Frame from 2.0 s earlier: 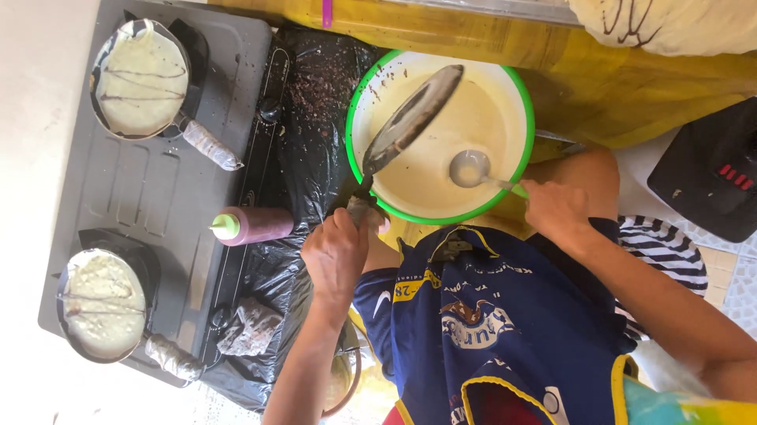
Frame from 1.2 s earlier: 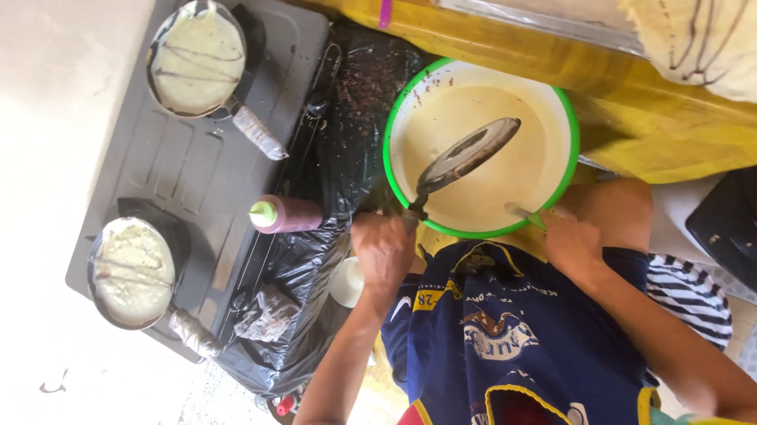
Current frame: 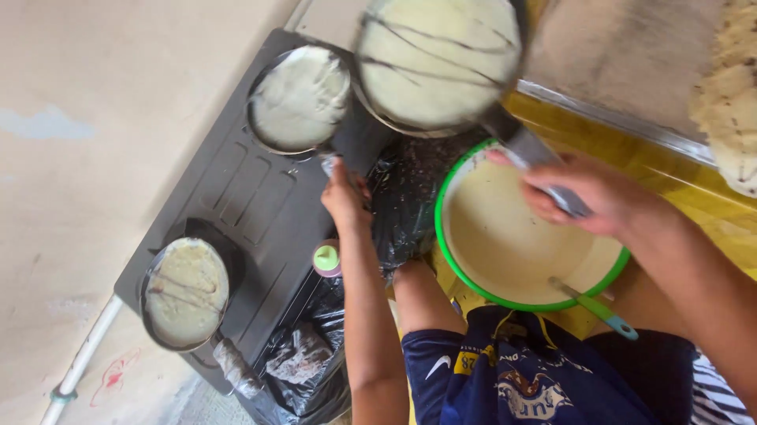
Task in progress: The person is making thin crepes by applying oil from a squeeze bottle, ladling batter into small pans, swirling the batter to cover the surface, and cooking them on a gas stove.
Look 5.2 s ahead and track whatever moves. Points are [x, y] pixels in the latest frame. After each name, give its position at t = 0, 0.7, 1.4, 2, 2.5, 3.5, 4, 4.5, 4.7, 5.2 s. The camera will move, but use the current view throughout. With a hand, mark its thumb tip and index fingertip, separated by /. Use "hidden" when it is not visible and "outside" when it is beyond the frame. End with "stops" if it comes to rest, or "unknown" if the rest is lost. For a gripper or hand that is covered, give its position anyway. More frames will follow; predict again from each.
small black frying pan with wrapped handle: [300, 100] [294, 118] stops
small black frying pan with wrapped handle: [440, 57] outside [685, 121] [217, 330] [430, 259] [408, 226] [280, 261] [485, 260] [492, 245] [518, 235]
ladle with green handle: [587, 302] [587, 302] [587, 302] [587, 302] [587, 302] [587, 302] [587, 302] [597, 279] [615, 261] [595, 265]
squeeze bottle of brown sauce with green nozzle: [329, 259] [329, 259] [329, 259] [337, 261] [542, 299] [531, 235] [431, 244] [352, 250] stops
left hand: [338, 163]/[353, 176] [443, 260]/[494, 267] [581, 309]/[568, 280] [333, 406]/[327, 403] [441, 360]/[425, 367] [421, 351]/[412, 351] [368, 392]/[356, 398] [457, 329]/[435, 347] [455, 316]/[430, 326] [471, 285]/[454, 308]
right hand: [528, 180]/[491, 159] outside [675, 277]/[656, 285] [339, 299]/[345, 235] [491, 312]/[517, 261] [503, 242]/[534, 198] [380, 273]/[382, 228] [618, 300]/[627, 308] [685, 286]/[672, 292] [671, 311]/[663, 279]

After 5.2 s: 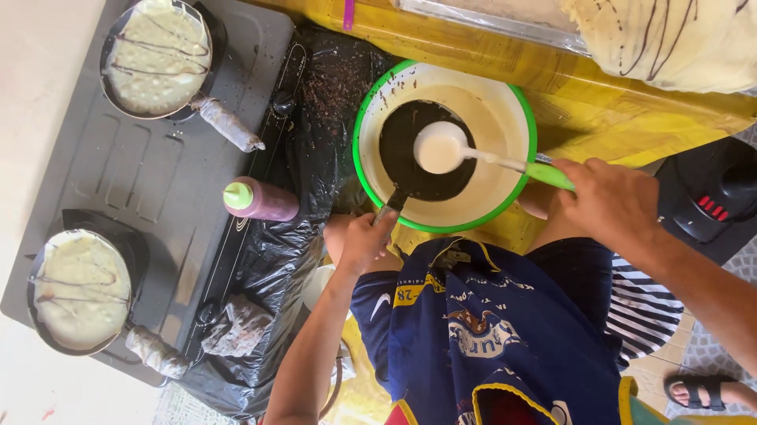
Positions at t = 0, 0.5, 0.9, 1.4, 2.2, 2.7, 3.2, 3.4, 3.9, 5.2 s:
small black frying pan with wrapped handle: [427, 150] [403, 145] [419, 106] [471, 159] [434, 148] [417, 137] [442, 150] [440, 151] [436, 156] [91, 272]
small black frying pan with wrapped handle: [80, 292] [80, 292] [80, 292] [80, 292] [80, 292] [80, 292] [80, 292] [80, 292] [80, 292] [374, 129]
ladle with green handle: [497, 161] [477, 119] [490, 150] [510, 148] [546, 133] [508, 188] [499, 202] [496, 203] [521, 210] [521, 210]
left hand: [394, 211]/[382, 236] [380, 227]/[387, 236] [431, 216]/[430, 226] [444, 222]/[425, 242] [408, 230]/[385, 238] [398, 233]/[369, 239] [401, 230]/[384, 241] [402, 231]/[387, 240] [406, 290]/[394, 276] [124, 362]/[153, 319]
right hand: [567, 189]/[557, 162] [546, 163]/[538, 133] [586, 190]/[567, 167] [570, 192]/[573, 161] [596, 179]/[607, 155] [540, 214]/[541, 195] [530, 216]/[532, 223] [523, 215]/[525, 217] [341, 277]/[338, 257] [498, 212]/[457, 213]

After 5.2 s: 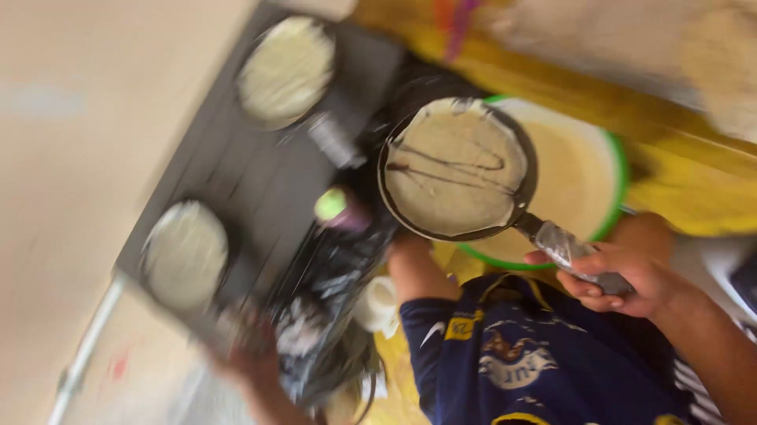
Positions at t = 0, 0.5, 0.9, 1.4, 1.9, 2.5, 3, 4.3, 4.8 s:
small black frying pan with wrapped handle: [457, 169] outside outside outside [283, 262] [301, 262] [535, 231] [326, 234] [487, 210]
ladle with green handle: [592, 265] [592, 265] [592, 265] [592, 265] [592, 265] [592, 265] [592, 265] [592, 265] [609, 223]
squeeze bottle of brown sauce with green nozzle: [342, 210] [342, 210] [342, 210] [342, 210] [367, 212] [405, 214] [599, 233] hidden [350, 229]
right hand: [576, 268]/[529, 261] outside outside outside [426, 298]/[407, 316] [393, 230]/[397, 211] [577, 251]/[588, 205] [445, 251]/[447, 233] [652, 233]/[645, 242]

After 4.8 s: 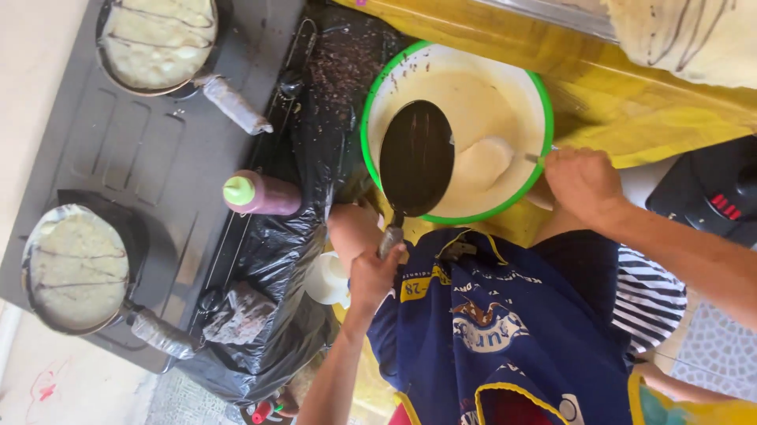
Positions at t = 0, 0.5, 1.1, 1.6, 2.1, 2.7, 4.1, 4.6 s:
small black frying pan with wrapped handle: [416, 158] [425, 135] [406, 135] [417, 86] [470, 143] [489, 105] [457, 122] [427, 135]
ladle with green handle: [530, 157] [524, 154] [491, 103] [497, 141] [520, 146] [535, 80] [511, 194] hidden
left hand: [401, 244]/[385, 270] [399, 206]/[386, 240] [391, 227]/[401, 239] [440, 215]/[431, 224] [444, 222]/[428, 236] [490, 238]/[475, 242] [381, 195]/[379, 216] [429, 224]/[423, 240]
right hand: [569, 163]/[563, 172] [583, 181]/[582, 153] [562, 149]/[560, 117] [607, 191]/[588, 165] [583, 188]/[589, 163] [615, 150]/[612, 109] [529, 234]/[508, 190] [321, 133]/[323, 109]

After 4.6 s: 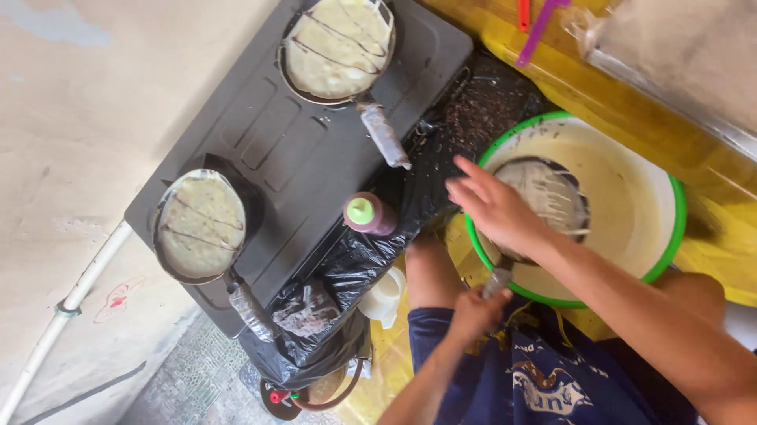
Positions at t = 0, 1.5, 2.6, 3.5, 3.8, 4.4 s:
small black frying pan with wrapped handle: [337, 48] outside outside [350, 244] [510, 250] [501, 228]
small black frying pan with wrapped handle: [538, 207] [331, 61] stops
squeeze bottle of brown sauce with green nozzle: [370, 214] [370, 214] [370, 214] [445, 232] [574, 259] [629, 264]
left hand: [509, 291]/[497, 304] [479, 268]/[508, 288] [572, 256]/[566, 229] [381, 352]/[381, 375] [481, 339]/[466, 362] [469, 326]/[453, 355]
right hand: [453, 187]/[455, 159] outside [689, 149]/[698, 178] [414, 245]/[440, 198] [546, 281]/[556, 227] [574, 262]/[615, 225]

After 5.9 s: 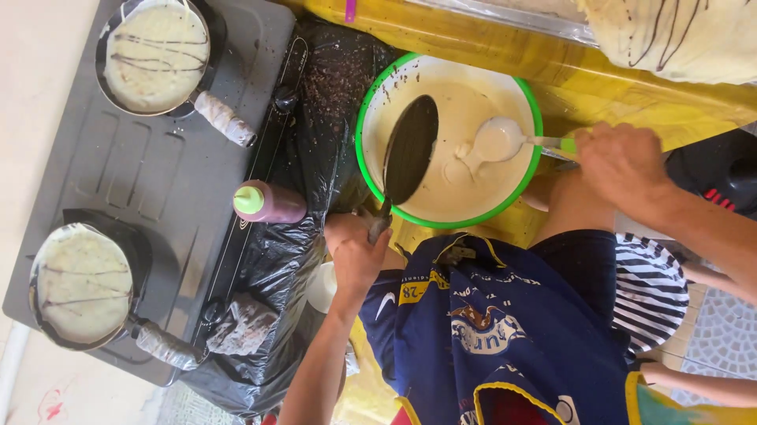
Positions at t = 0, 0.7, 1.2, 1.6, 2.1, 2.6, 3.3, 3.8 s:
small black frying pan with wrapped handle: [410, 150] [403, 126] [391, 113] [454, 117] [483, 144] [470, 135] [443, 149] [442, 143]
ladle with green handle: [538, 141] [496, 115] [487, 113] [490, 133] [526, 121] [560, 99] [511, 190] [501, 194]
left hand: [388, 233]/[367, 249] [384, 194]/[386, 223] [420, 215]/[429, 230] [421, 191]/[427, 216] [446, 219]/[431, 242] [434, 222]/[417, 240] [398, 225]/[383, 238] [387, 220]/[385, 229]
right hand: [599, 148]/[595, 152] [573, 143]/[552, 126] [587, 144]/[558, 131] [566, 168]/[551, 146] [574, 175]/[576, 143] [606, 161]/[617, 129] [535, 204]/[531, 206] [522, 213]/[519, 193]

